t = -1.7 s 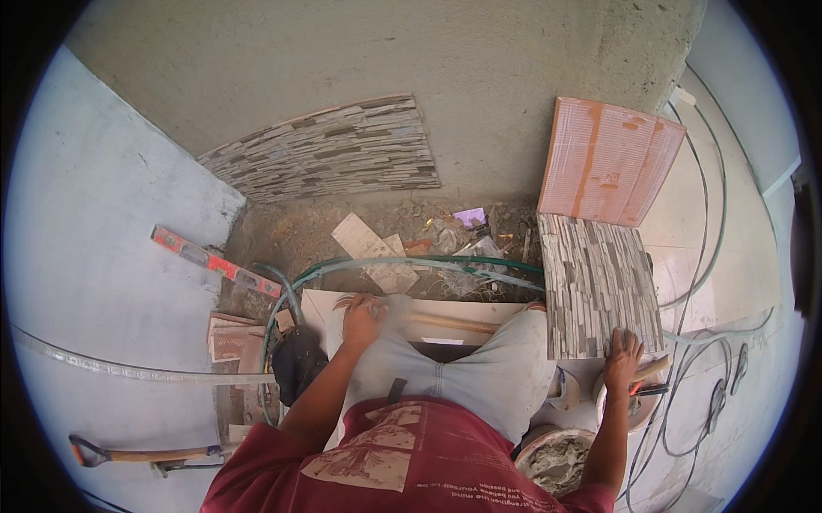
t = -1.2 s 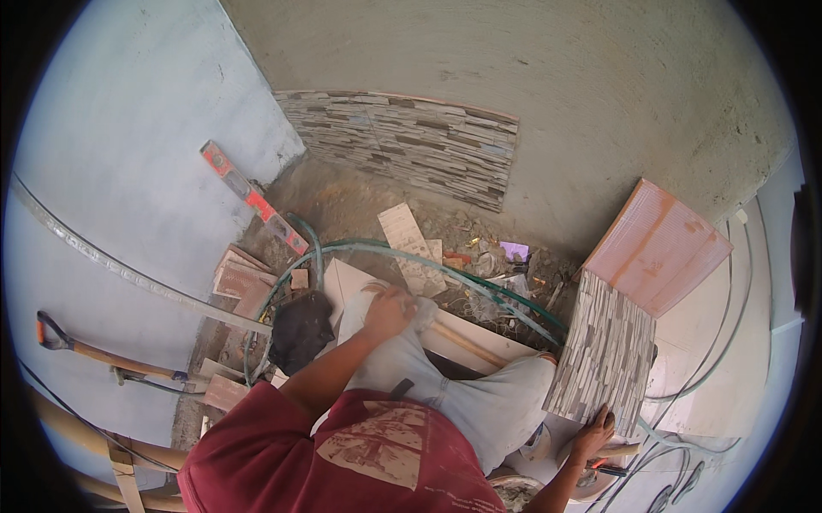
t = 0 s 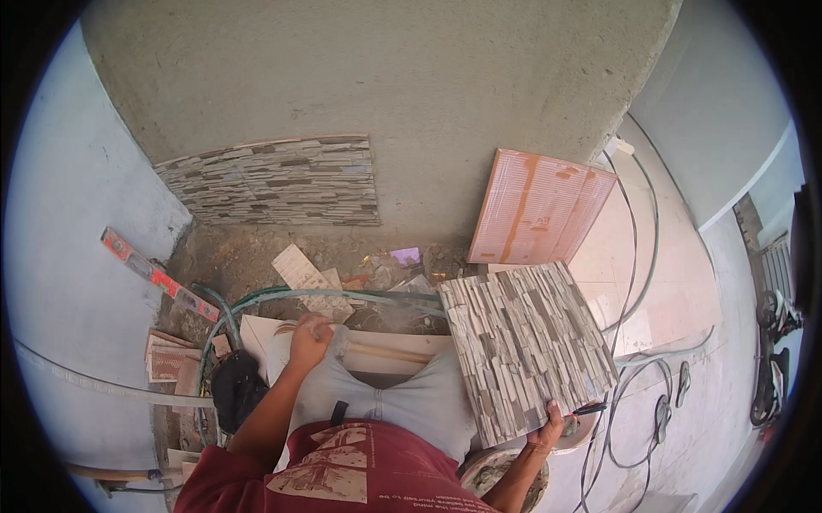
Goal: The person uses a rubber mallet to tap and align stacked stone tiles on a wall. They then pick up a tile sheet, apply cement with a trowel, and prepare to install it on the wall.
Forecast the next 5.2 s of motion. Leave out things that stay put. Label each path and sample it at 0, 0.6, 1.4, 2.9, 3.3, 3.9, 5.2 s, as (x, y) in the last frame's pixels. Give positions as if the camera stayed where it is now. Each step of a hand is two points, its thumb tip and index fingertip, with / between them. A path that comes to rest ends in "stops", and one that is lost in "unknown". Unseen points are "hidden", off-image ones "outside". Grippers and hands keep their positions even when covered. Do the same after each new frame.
stone-pattern tile with terracotta back: (527, 346) (419, 326) (437, 339) (554, 365) (548, 362) (542, 362) (528, 359)
left hand: (333, 328)/(327, 319) (286, 249)/(322, 256) (282, 264)/(300, 260) (485, 397)/(504, 386) (466, 387)/(469, 371) (360, 358)/(357, 350) (376, 347)/(372, 343)
right hand: (553, 403)/(554, 391) (497, 424)/(503, 410) (517, 433)/(527, 428) (584, 412)/(587, 395) (578, 416)/(580, 403) (577, 413)/(568, 408) (550, 412)/(530, 416)

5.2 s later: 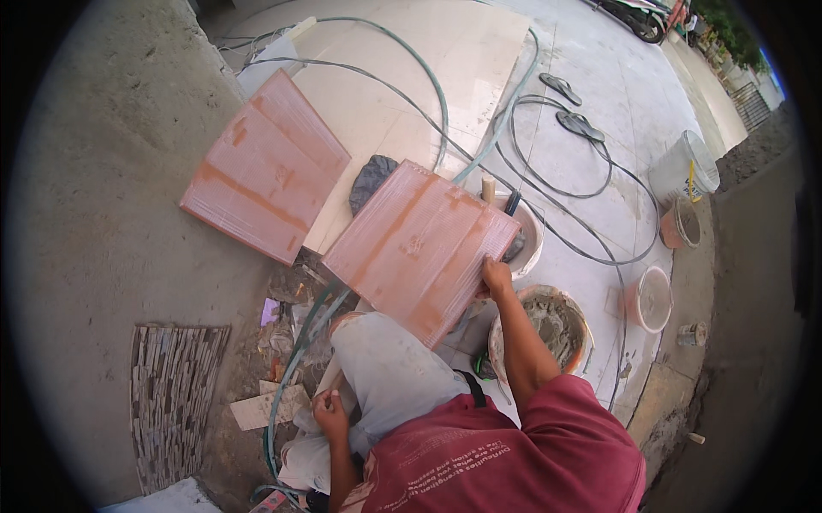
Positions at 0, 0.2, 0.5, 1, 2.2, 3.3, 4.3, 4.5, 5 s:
stone-pattern tile with terracotta back: (421, 248) (422, 248) (422, 247) (428, 232) (308, 360) stops
stone-pattern tile with terracotta back: (266, 167) (266, 167) (266, 167) (266, 167) (277, 169) (315, 173) (369, 212) (352, 231) (298, 275)
right hand: (492, 251)/(486, 269) (502, 270)/(481, 281) (502, 264)/(485, 258) (519, 226)/(506, 227) (243, 144)/(230, 134) (301, 133)/(315, 105) (400, 198)/(387, 189) (380, 231)/(367, 218) (305, 271)/(300, 263)

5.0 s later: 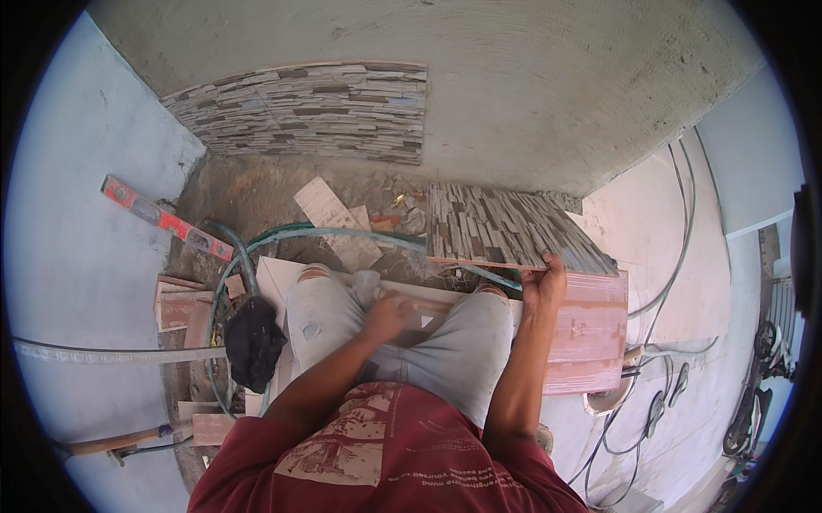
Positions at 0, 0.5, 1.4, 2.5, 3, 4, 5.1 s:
stone-pattern tile with terracotta back: (511, 231) (506, 207) (523, 189) (515, 152) (515, 150) (517, 292) (534, 251)
left hand: (412, 306)/(407, 301) (415, 304)/(411, 300) (421, 303)/(416, 301) (428, 305)/(423, 302) (426, 310)/(419, 305) (386, 266)/(388, 274) (391, 263)/(388, 260)
right hand: (545, 255)/(543, 243) (532, 226)/(530, 216) (546, 182)/(540, 181) (559, 138)/(546, 140) (560, 137)/(547, 139) (591, 323)/(589, 290) (637, 320)/(623, 305)

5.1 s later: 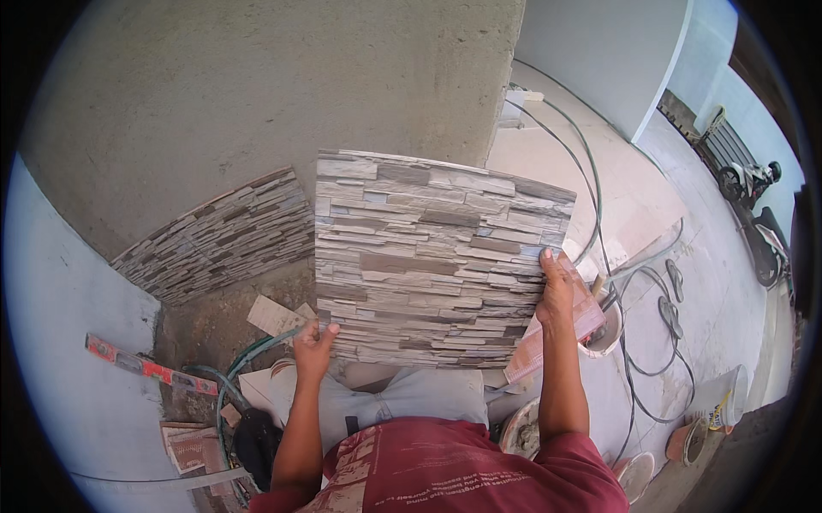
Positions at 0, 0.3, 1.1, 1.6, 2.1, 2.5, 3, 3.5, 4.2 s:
stone-pattern tile with terracotta back: (434, 259) (427, 259) (531, 323) (542, 317) (540, 321) (535, 319) stops
wooden-handled cement trowel: hidden hidden hidden hidden hidden (540, 453) (540, 453) (577, 451) (546, 463)
left hand: (333, 326)/(331, 326) (335, 320)/(332, 318) (451, 322)/(468, 306) (474, 317)/(488, 301) (472, 329)/(483, 313) (463, 328)/(464, 309) (445, 329)/(442, 318) (416, 337)/(414, 324) (328, 355)/(325, 348)
right hand: (547, 251)/(533, 251) (566, 247)/(547, 241) (604, 357)/(595, 339) (597, 353)/(589, 340) (593, 354)/(582, 349) (584, 353)/(567, 375) (544, 442)/(552, 453) (565, 475)/(566, 475) (535, 467)/(537, 479)

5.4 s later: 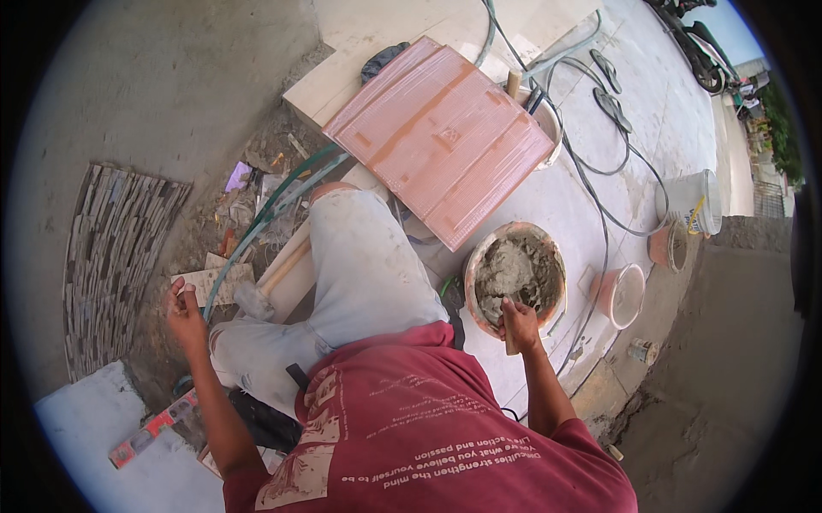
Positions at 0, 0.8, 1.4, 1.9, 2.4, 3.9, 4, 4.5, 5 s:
wooden-handled cement trowel: (509, 303) (488, 170) (466, 134) (481, 149) (456, 150) (428, 138) (430, 127) (428, 126) (480, 101)
left hand: (186, 290)/(180, 284) (230, 329)/(221, 325) (230, 326)/(224, 324) (230, 324)/(224, 322) (237, 306)/(231, 303) (281, 362)/(256, 359) stops
right hand: (505, 299)/(502, 314) (496, 194)/(497, 195) (466, 171)/(475, 177) (497, 161)/(492, 167) (476, 162)/(487, 160) (462, 138)/(468, 132) (471, 131)/(471, 122) (458, 130)/(463, 124) (498, 119)/(506, 117)

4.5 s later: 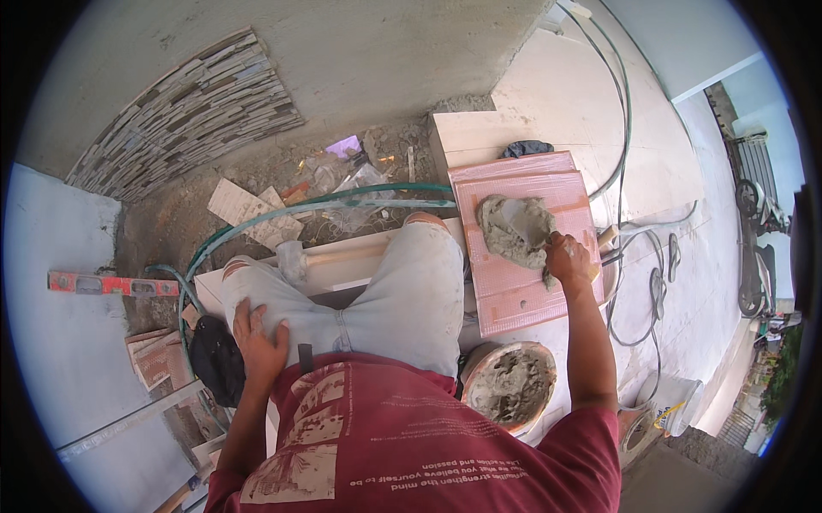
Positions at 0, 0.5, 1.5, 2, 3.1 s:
wooden-handled cement trowel: (539, 233) (581, 242) (594, 220) (587, 211) (535, 230)
right hand: (549, 246)/(555, 243) (581, 256)/(587, 258) (591, 227)/(596, 233) (588, 217)/(593, 223) (534, 226)/(528, 243)

